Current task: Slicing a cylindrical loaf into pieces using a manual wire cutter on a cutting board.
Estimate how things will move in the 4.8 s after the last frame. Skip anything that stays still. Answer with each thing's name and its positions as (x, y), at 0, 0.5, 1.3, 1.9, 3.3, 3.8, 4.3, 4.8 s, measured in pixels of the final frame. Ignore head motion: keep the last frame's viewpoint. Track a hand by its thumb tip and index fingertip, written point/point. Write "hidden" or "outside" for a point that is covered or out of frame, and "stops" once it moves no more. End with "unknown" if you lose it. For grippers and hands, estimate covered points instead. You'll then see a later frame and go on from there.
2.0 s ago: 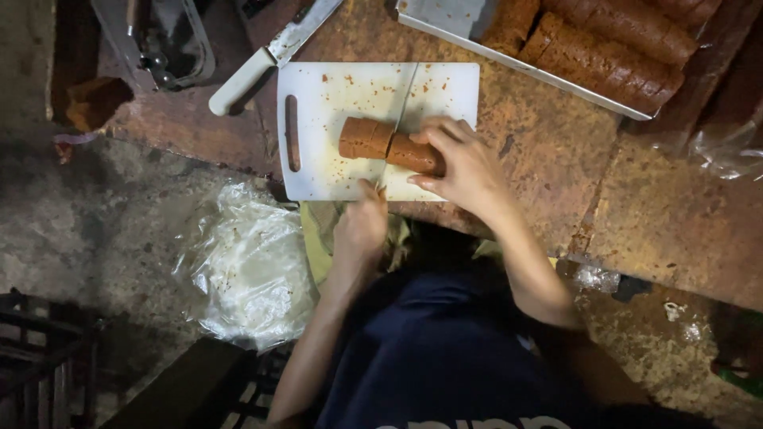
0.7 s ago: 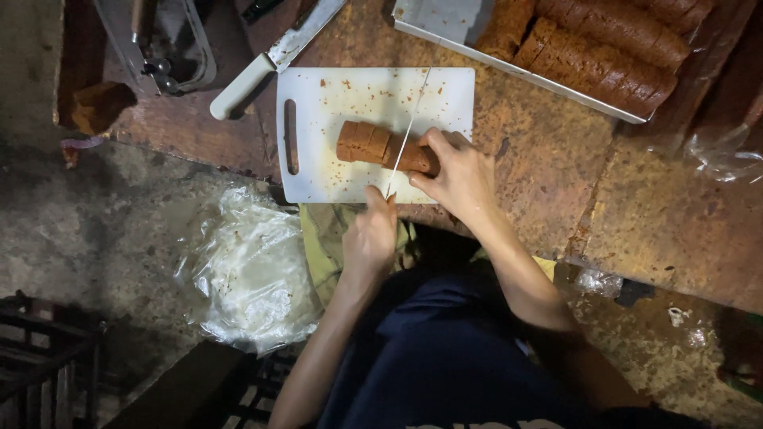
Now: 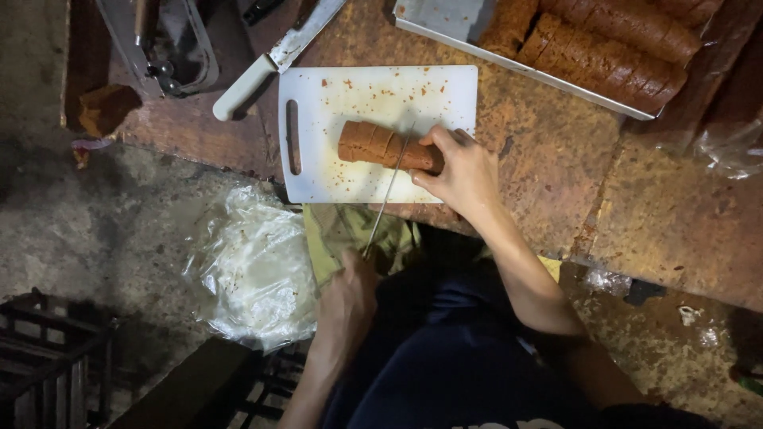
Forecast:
long thin-bladed knife: (381, 212) (392, 183) (410, 136) (382, 207) (406, 150) (390, 187) (397, 173) (409, 135)
left hand: (375, 271)/(360, 265) (383, 241)/(366, 233) (398, 189)/(387, 191) (374, 271)/(354, 252) (393, 205)/(381, 204) (376, 243)/(365, 237) (383, 242)/(372, 231) (403, 197)/(389, 203)
right hand: (416, 176)/(428, 147) (408, 177)/(429, 156) (406, 175)/(429, 153) (412, 177)/(430, 153) (406, 178)/(427, 157) (409, 175)/(429, 153) (411, 179)/(428, 150) (426, 190)/(432, 151)

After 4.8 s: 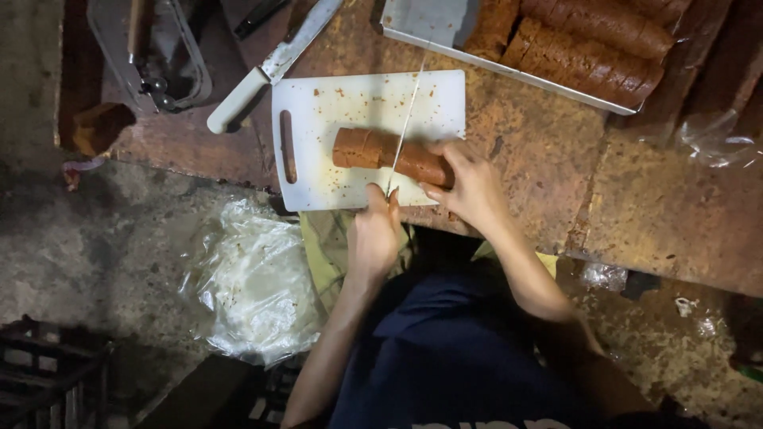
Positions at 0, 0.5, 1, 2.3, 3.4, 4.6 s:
long thin-bladed knife: (402, 138) (428, 127) (416, 151) (413, 158) stops
left hand: (399, 198)/(385, 206) (415, 182)/(403, 189) (408, 203)/(395, 209) (401, 216)/(385, 208) (400, 221)/(389, 219) (401, 222)/(388, 210)

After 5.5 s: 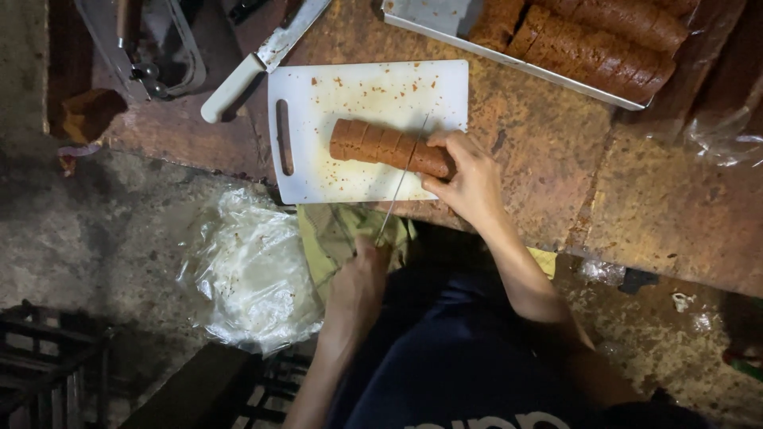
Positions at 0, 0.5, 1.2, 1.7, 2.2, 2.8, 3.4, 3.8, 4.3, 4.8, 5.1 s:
long thin-bladed knife: (396, 195) (389, 215) (396, 195) (402, 181) (414, 154) (397, 192) (406, 176) (414, 146) (446, 129) (434, 146) (420, 172)
left hand: (379, 262)/(368, 248) (358, 285)/(353, 255) (386, 247)/(372, 252) (392, 236)/(375, 229) (401, 206)/(390, 204) (391, 255)/(371, 239) (392, 231)/(380, 231) (407, 204)/(392, 205) (430, 185)/(417, 190) (422, 198)/(409, 200) (407, 228)/(396, 229)
right hand: (425, 177)/(430, 147) (429, 174)/(432, 147) (426, 177)/(431, 146) (426, 176)/(431, 147) (422, 175)/(431, 145) (426, 177)/(433, 145) (426, 180)/(432, 145) (434, 190)/(437, 149) (436, 185)/(448, 152) stops

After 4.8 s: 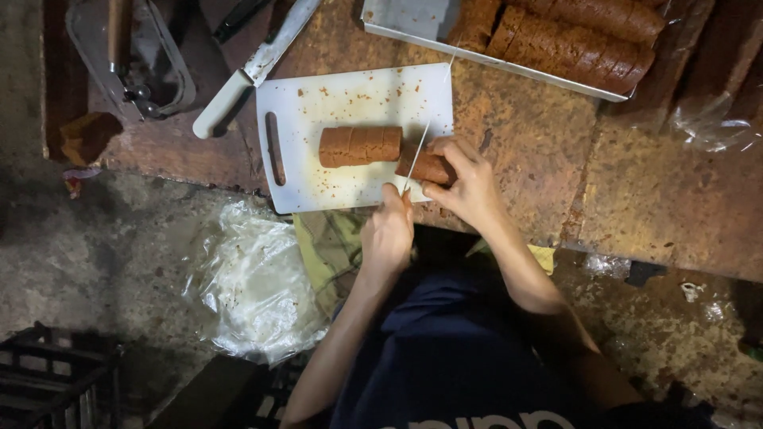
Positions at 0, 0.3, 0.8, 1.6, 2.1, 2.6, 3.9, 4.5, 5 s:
long thin-bladed knife: (420, 148) (409, 175) (392, 217) (413, 167) (421, 146) (404, 184) (422, 144) (446, 140) (436, 154)
left hand: (411, 200)/(399, 203) (399, 230)/(388, 232) (369, 290)/(360, 261) (402, 228)/(386, 213) (409, 203)/(397, 198) (394, 241)/(383, 237) (406, 199)/(399, 196) (428, 198)/(415, 197) (422, 216)/(408, 206)
right hand: (422, 184)/(429, 156) (423, 182)/(428, 154) (429, 177)/(429, 155) (426, 178)/(429, 154) (424, 180)/(427, 153) (427, 181)/(429, 153) (427, 184)/(441, 148) (434, 195)/(442, 155) (434, 189)/(444, 159)

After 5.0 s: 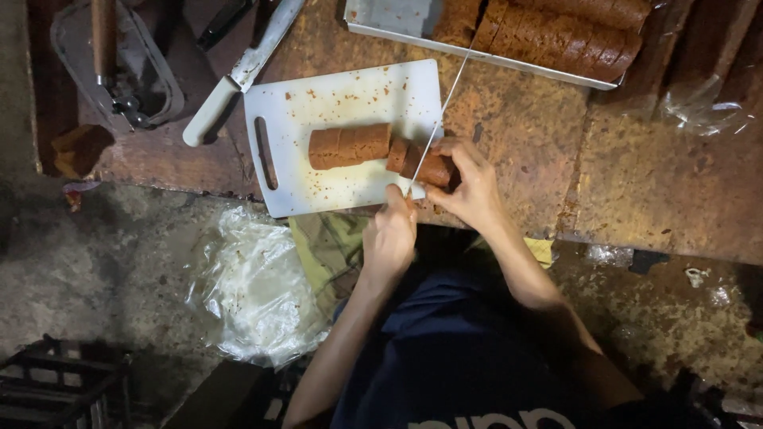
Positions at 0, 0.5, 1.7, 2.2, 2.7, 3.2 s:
long thin-bladed knife: (427, 150) (402, 202) (418, 167) (425, 147) (424, 150) (396, 213)
left hand: (415, 212)/(401, 204) (392, 259)/(381, 264) (407, 228)/(393, 213) (412, 197)/(402, 193) (411, 203)/(402, 196) (379, 268)/(375, 270)

